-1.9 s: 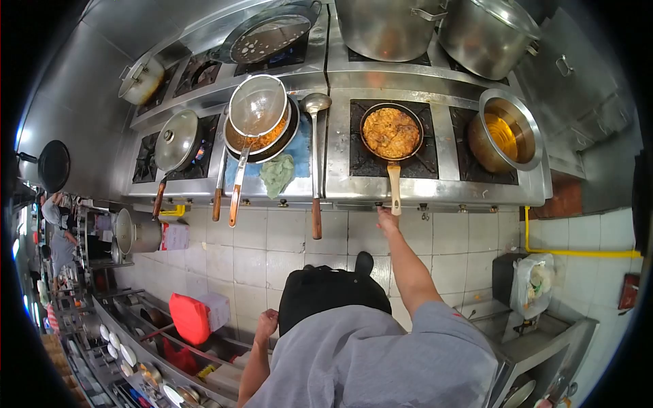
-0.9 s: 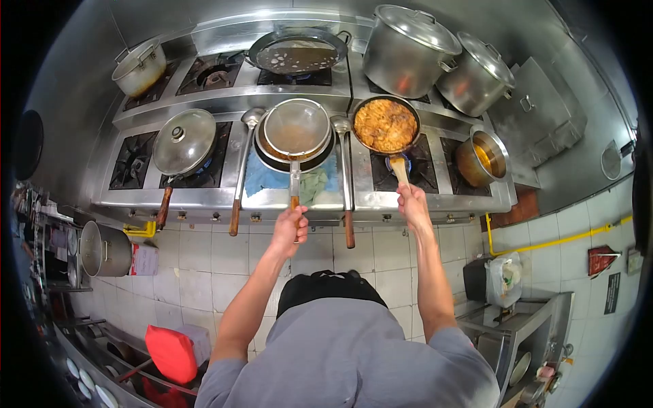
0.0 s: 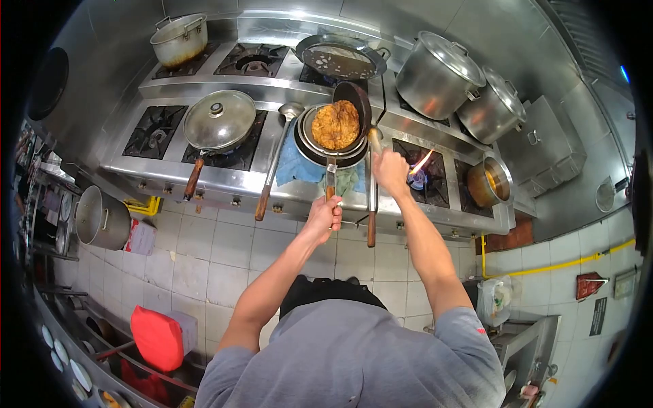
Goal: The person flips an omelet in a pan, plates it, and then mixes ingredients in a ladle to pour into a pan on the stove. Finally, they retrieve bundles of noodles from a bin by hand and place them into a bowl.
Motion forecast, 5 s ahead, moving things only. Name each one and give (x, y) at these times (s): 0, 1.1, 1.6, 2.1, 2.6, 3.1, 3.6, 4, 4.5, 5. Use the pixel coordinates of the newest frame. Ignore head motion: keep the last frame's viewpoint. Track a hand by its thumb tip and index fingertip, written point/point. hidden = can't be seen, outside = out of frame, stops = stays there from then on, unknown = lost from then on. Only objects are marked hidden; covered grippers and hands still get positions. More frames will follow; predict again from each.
small frying pan with light wooden handle: (353, 110) (365, 104) (469, 193) (466, 296) (449, 301) (390, 283) (260, 269) (231, 253) (232, 211) (238, 201)
left hand: (336, 197)/(340, 200) (329, 235)/(338, 238) (383, 284)/(378, 282) (409, 236)/(395, 225) (414, 240)/(403, 224) (351, 310)/(348, 308) (304, 362)/(299, 357) (303, 348)/(297, 345) (289, 331)/(286, 331) (288, 331)/(285, 330)
right hand: (375, 154)/(385, 158) (409, 164)/(416, 165) (466, 240)/(463, 246) (455, 324)/(454, 330) (444, 328)/(443, 334) (398, 307)/(403, 313) (281, 280)/(287, 284) (249, 263)/(254, 263) (242, 218)/(244, 220) (248, 215)/(251, 211)

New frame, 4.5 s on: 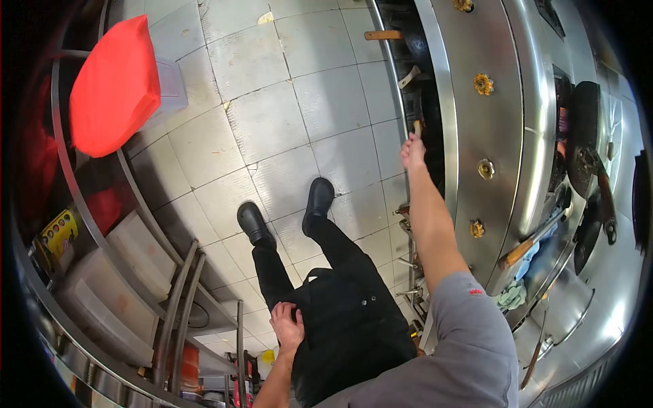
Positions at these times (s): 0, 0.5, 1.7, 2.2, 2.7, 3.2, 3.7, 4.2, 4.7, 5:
left hand: (299, 312)/(295, 307) (298, 311)/(295, 306) (168, 319)/(167, 313) (169, 323)/(172, 317) unknown
right hand: (412, 132)/(411, 137) (412, 133)/(414, 132) (341, 340)/(329, 339) (341, 366)/(337, 368) (364, 337)/(360, 338) (223, 309)/(226, 294) (217, 260)/(221, 255) (188, 272)/(190, 259) (260, 342)/(261, 338) (317, 363)/(305, 362)

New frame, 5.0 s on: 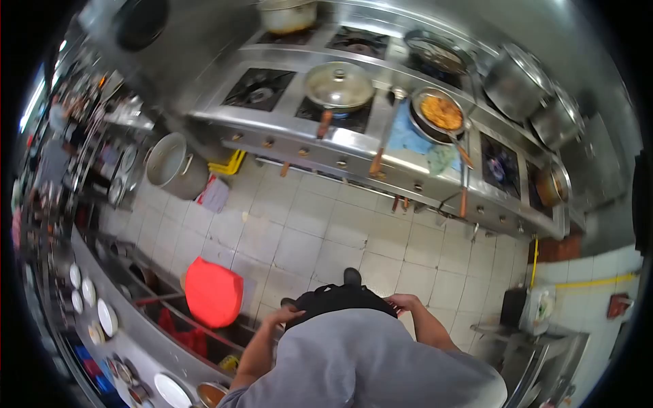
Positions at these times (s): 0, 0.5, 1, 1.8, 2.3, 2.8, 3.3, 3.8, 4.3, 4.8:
wok with glass lid and wooden handle: (338, 87) (338, 87) (338, 87) (338, 87) (336, 84) (345, 79) (429, 64) (514, 127) (515, 158) (500, 162)
left hand: (300, 309)/(294, 311) (287, 291)/(288, 291) (291, 272)/(293, 273) (299, 163)/(298, 163) (305, 151)/(301, 151) (306, 156)/(302, 157) (321, 228)/(312, 227) (420, 241)/(417, 239) (399, 254)/(392, 256) (387, 270)/(379, 270)
right hand: (380, 299)/(382, 308) (407, 294)/(408, 300) (398, 284)/(399, 288) (354, 195)/(353, 196) (313, 119)/(317, 122) (341, 114)/(347, 114) (460, 120)/(464, 121) (532, 182)/(534, 182) (516, 199)/(519, 200) (482, 215)/(480, 216)

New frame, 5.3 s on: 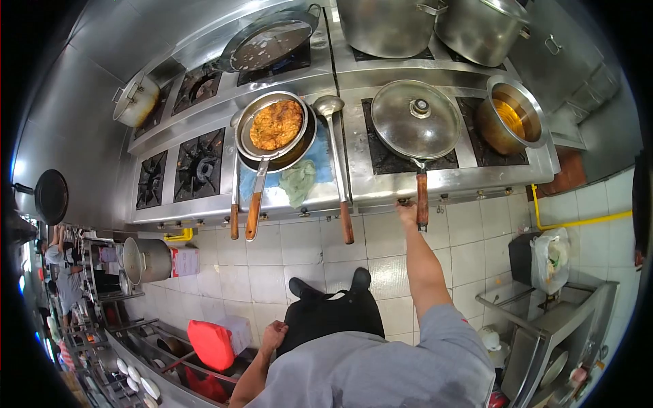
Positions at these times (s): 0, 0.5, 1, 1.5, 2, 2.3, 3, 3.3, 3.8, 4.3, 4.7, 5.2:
golden fried omelet: (276, 124) (276, 124) (276, 124) (276, 124) (269, 127) (256, 115) (265, 130) (235, 128) (94, 277) (156, 403) outside outside
mesh strainer with wooden handle: (272, 125) (272, 125) (272, 125) (272, 125) (268, 127) (260, 115) (273, 124) (252, 117) (102, 241) (160, 400) outside outside
left hand: (287, 327)/(283, 326) (282, 325)/(281, 326) (283, 325)/(280, 324) (263, 334)/(267, 334) (244, 330)/(243, 328) (247, 338)/(247, 336) (284, 367)/(287, 366) (280, 373)/(286, 373) (252, 386)/(256, 385) outside outside outside
right hand: (397, 201)/(405, 198) (419, 205)/(410, 198) (428, 201)/(411, 196) (329, 305)/(336, 298) (251, 201)/(244, 207) (240, 195)/(237, 198) (266, 198)/(263, 197) (247, 218)/(247, 209) (138, 330)/(137, 321) (160, 399)/(163, 399) outside (170, 406)/(170, 406)

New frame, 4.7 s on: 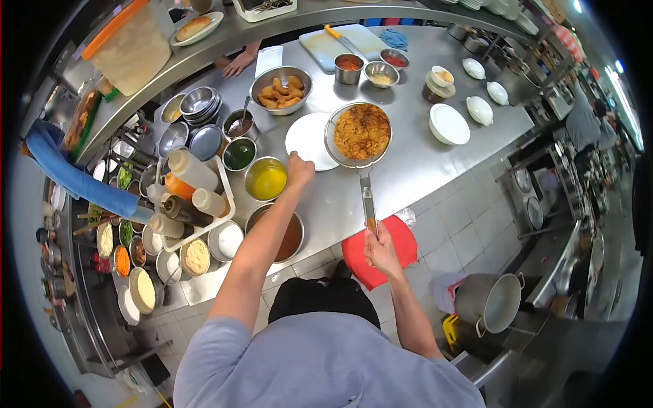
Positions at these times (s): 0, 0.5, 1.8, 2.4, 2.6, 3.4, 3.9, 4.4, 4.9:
golden fried omelet: (361, 132) (326, 137) (336, 123) (336, 123) (336, 123) (336, 123) hidden hidden hidden
mesh strainer with wooden handle: (358, 135) (347, 119) (422, 123) outside outside outside outside outside outside
flat white plate: (313, 142) (315, 143) (334, 126) (334, 126) (334, 126) (334, 126) hidden hidden hidden
left hand: (306, 161)/(295, 153) (303, 163)/(294, 156) (343, 179)/(340, 171) (309, 340)/(310, 338) (270, 331)/(270, 327) (278, 389)/(280, 386) (305, 368)/(304, 364) (294, 401)/(296, 393) outside
right hand: (368, 231)/(367, 230) (384, 210)/(384, 204) (432, 215)/(422, 209) outside outside outside outside outside outside

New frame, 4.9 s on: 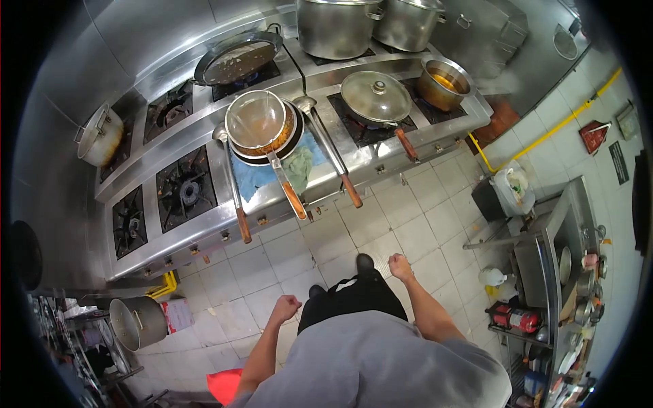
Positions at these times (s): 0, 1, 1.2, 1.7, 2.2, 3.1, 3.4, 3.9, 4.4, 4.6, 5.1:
long steel ladle with wooden handle: (328, 149) (374, 127) (420, 123) (550, 194) (584, 264) (600, 251) (598, 244) (597, 241) (608, 254) (609, 261) (589, 270)
left hand: (300, 302)/(297, 304) (370, 264)/(368, 264) (349, 281)/(347, 283) (372, 257)/(371, 262) (452, 250)/(450, 252) (496, 216)/(493, 218) (515, 213)/(514, 215) (496, 270)/(494, 273) (519, 253)/(516, 255) (513, 263)/(510, 265) (504, 268)/(501, 270)
right hand: (389, 258)/(391, 258) (413, 181)/(415, 185) (451, 191)/(455, 190) (541, 223)/(540, 225) (570, 274)/(569, 275) (592, 279)/(594, 279) (601, 267)/(602, 270) (606, 252)/(606, 251) (614, 274)/(614, 270) (612, 285)/(614, 284) (579, 292)/(577, 293)

